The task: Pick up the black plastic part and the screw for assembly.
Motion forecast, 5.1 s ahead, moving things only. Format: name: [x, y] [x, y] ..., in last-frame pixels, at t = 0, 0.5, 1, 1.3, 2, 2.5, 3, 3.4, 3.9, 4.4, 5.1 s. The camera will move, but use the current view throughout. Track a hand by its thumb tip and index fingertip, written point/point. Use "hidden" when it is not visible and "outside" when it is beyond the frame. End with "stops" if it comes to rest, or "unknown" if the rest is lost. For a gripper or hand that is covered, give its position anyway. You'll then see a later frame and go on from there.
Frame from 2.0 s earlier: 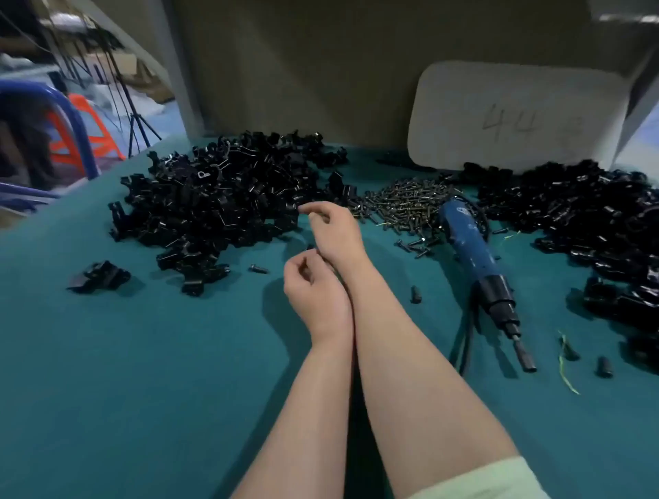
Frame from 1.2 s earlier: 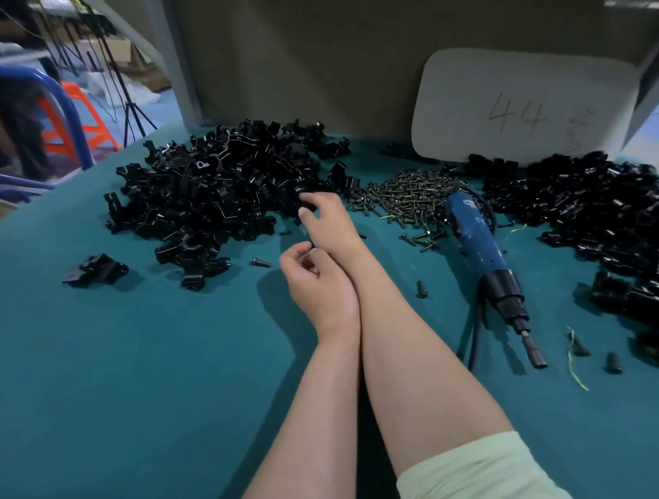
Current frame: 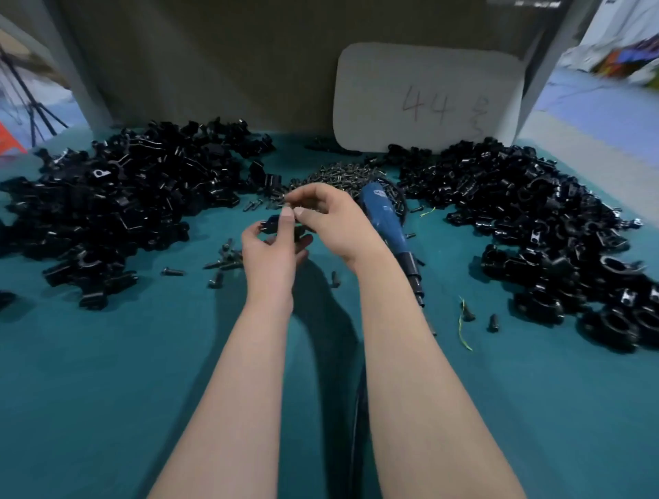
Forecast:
black plastic clamp half with mount: [282, 225] [400, 186] [393, 189] [366, 201] [294, 224] [295, 222] [301, 227] [298, 220] [302, 204] [286, 218] [304, 226]
black plastic clamp half: hidden hidden hidden [424, 188] [336, 218] [312, 220] [312, 231] [338, 220] [317, 218] stops
left hand: [283, 208]/[271, 219] [400, 174]/[405, 177] [384, 187]/[391, 183] [358, 189]/[363, 189] [304, 215]/[300, 207] [298, 220]/[297, 206] [295, 229]/[305, 216] [297, 227]/[301, 214] [290, 213]/[296, 201] [298, 218]/[292, 216] [317, 215]/[307, 207]
right hand: [299, 210]/[288, 200] [458, 225]/[452, 198] [449, 223]/[452, 217] [428, 179]/[420, 176] [342, 195]/[348, 205] [316, 209]/[310, 204] [308, 213]/[311, 216] [344, 210]/[340, 208] [325, 205]/[324, 207] [325, 202]/[327, 180] [325, 208]/[315, 192]

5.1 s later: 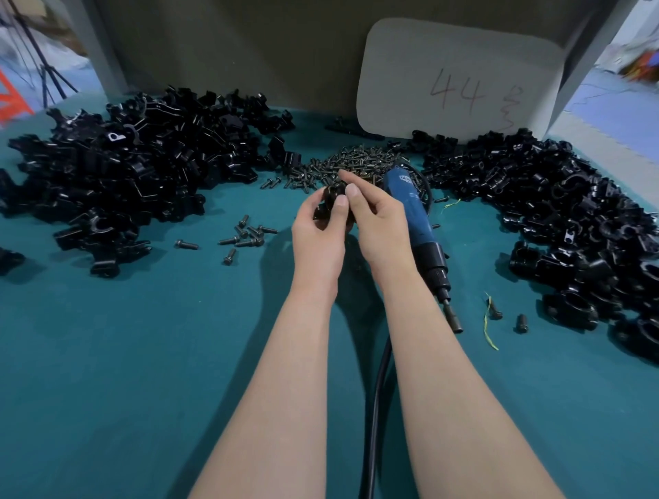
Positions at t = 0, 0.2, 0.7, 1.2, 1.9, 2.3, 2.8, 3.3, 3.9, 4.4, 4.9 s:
black plastic clamp half with mount: [325, 207] [331, 204] [338, 208] [339, 212] [309, 205] [308, 212] [311, 217] stops
black plastic clamp half: [338, 196] [344, 196] [347, 199] [348, 210] [320, 209] [319, 209] [322, 214] [326, 215] [328, 216] [324, 219] [324, 221]
left hand: [340, 196]/[329, 188] [343, 195]/[331, 187] [350, 201]/[341, 196] [363, 208]/[344, 196] [331, 205]/[318, 206] [330, 213]/[314, 199] [328, 218]/[312, 202] [334, 212]/[315, 201] [335, 212]/[318, 203] [330, 212]/[320, 208] [330, 202]/[320, 207]
right hand: [349, 189]/[340, 172] [354, 189]/[351, 185] [354, 186]/[354, 196] [353, 190]/[355, 200] [348, 262]/[356, 250] [351, 195]/[352, 197] [347, 217]/[326, 200] [364, 196]/[354, 202] [340, 204]/[342, 203] [325, 207]/[334, 201] [323, 196]/[336, 202]

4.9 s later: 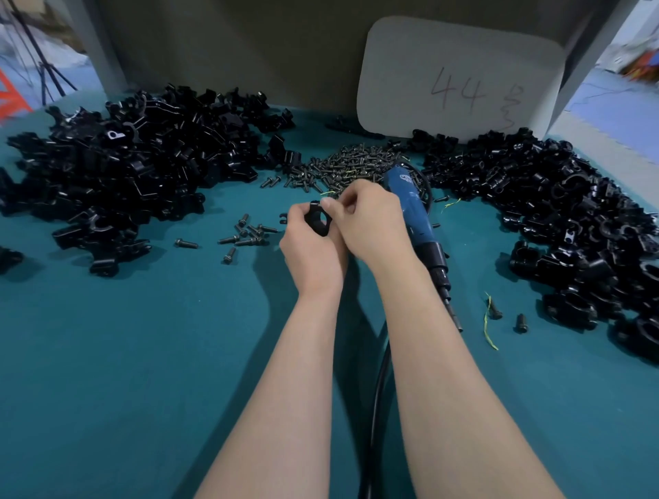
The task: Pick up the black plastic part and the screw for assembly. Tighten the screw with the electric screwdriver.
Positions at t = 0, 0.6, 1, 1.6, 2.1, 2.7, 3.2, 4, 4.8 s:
black plastic clamp half with mount: [315, 218] [293, 213] [303, 202] [296, 207] [296, 205] [295, 207] [297, 206] [288, 211] [298, 214]
black plastic clamp half: [324, 220] [301, 207] [318, 209] [306, 207] [307, 204] [306, 206] [309, 204] [296, 210] [311, 214]
dark metal screw: [348, 215] [348, 215] [344, 218] [328, 212] [328, 204] [329, 207] [331, 200] [291, 216] hidden
blue electric screwdriver: [422, 233] [422, 233] [422, 233] [422, 233] [422, 233] [422, 233] [422, 233] [430, 182] [437, 211]
left hand: [330, 201]/[320, 207] [313, 204]/[298, 207] [320, 197]/[321, 201] [318, 199]/[312, 199] [317, 195]/[299, 191] [318, 200]/[299, 194] [320, 196]/[303, 192] [304, 201]/[297, 206] [315, 214]/[291, 202]
right hand: [324, 195]/[336, 202] [358, 214]/[358, 186] [351, 213]/[348, 205] [336, 210]/[336, 208] [335, 204]/[327, 203] [328, 201]/[327, 225] [328, 195]/[333, 225] [417, 162]/[424, 166] [473, 178]/[454, 189]

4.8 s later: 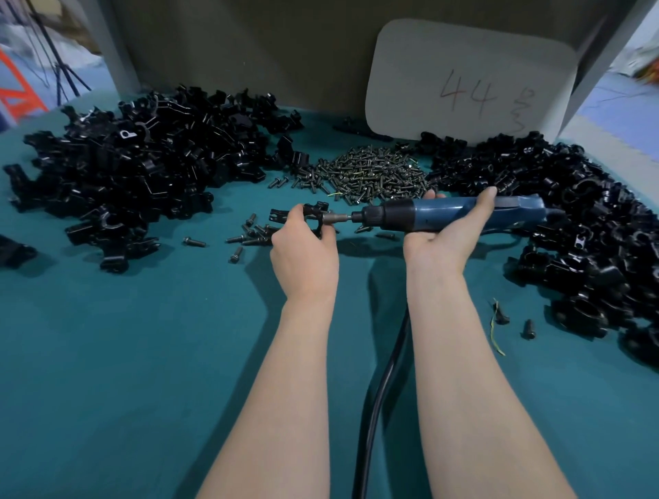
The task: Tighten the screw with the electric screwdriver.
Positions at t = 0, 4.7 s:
black plastic clamp half with mount: [305, 215] [326, 224]
black plastic clamp half: [318, 215] [334, 224]
left hand: [322, 215]/[298, 203] [343, 215]/[330, 235]

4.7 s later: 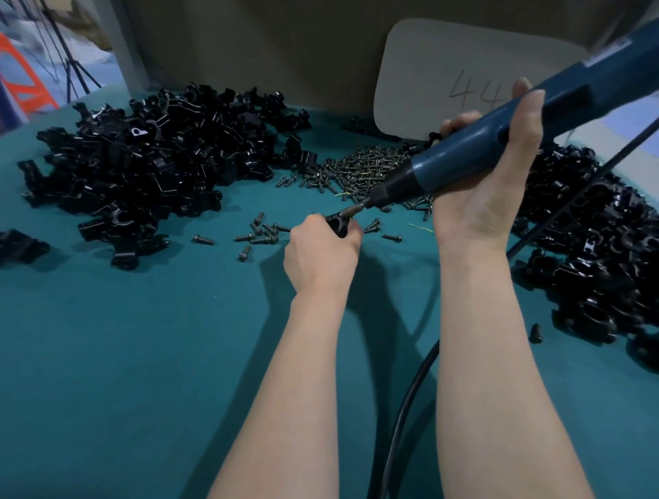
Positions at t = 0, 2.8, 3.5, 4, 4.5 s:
black plastic clamp half with mount: [334, 224] [280, 215] [294, 206] stops
black plastic clamp half: [342, 224] [287, 216] [302, 207] stops
dark metal screw: hidden [310, 219] [323, 208] [326, 209] [324, 215]
left hand: [351, 215]/[338, 235] [298, 195]/[301, 207] [312, 194]/[308, 196] [313, 190]/[302, 187] [311, 192]/[317, 200]

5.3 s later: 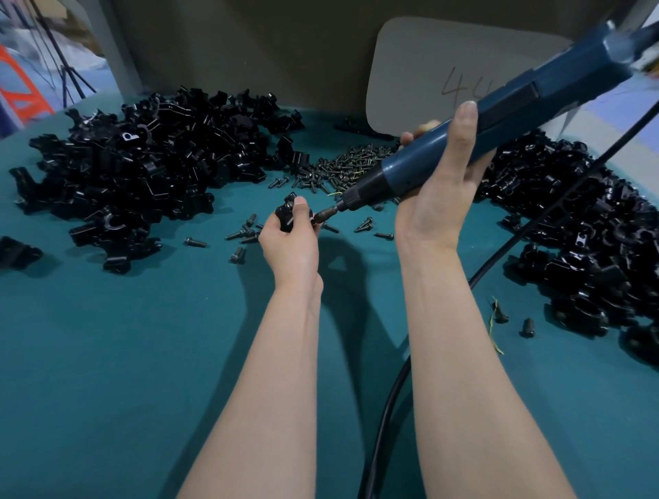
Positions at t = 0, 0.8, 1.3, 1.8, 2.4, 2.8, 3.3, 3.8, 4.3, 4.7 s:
black plastic clamp half with mount: [286, 214] [317, 222] [323, 223] [262, 208] [259, 210] [258, 210] [262, 211] [264, 212] stops
black plastic clamp half: [292, 214] hidden hidden [285, 208] [284, 211] [284, 211] [288, 213] [289, 214] [290, 214] [275, 215]
dark metal screw: [313, 220] [336, 239] hidden hidden hidden hidden hidden hidden hidden [300, 215]
blue electric screwdriver: [468, 136] hidden hidden [460, 160] [454, 168] [464, 172] [464, 173] [453, 179] [449, 184] [446, 182]
left hand: [297, 197]/[307, 210] [330, 216]/[333, 232] [335, 216]/[339, 234] [265, 190]/[281, 201] [264, 193]/[277, 205] [262, 195]/[276, 205] [269, 194]/[280, 205] [272, 195]/[279, 206] [273, 195]/[279, 204] [280, 193]/[290, 207]

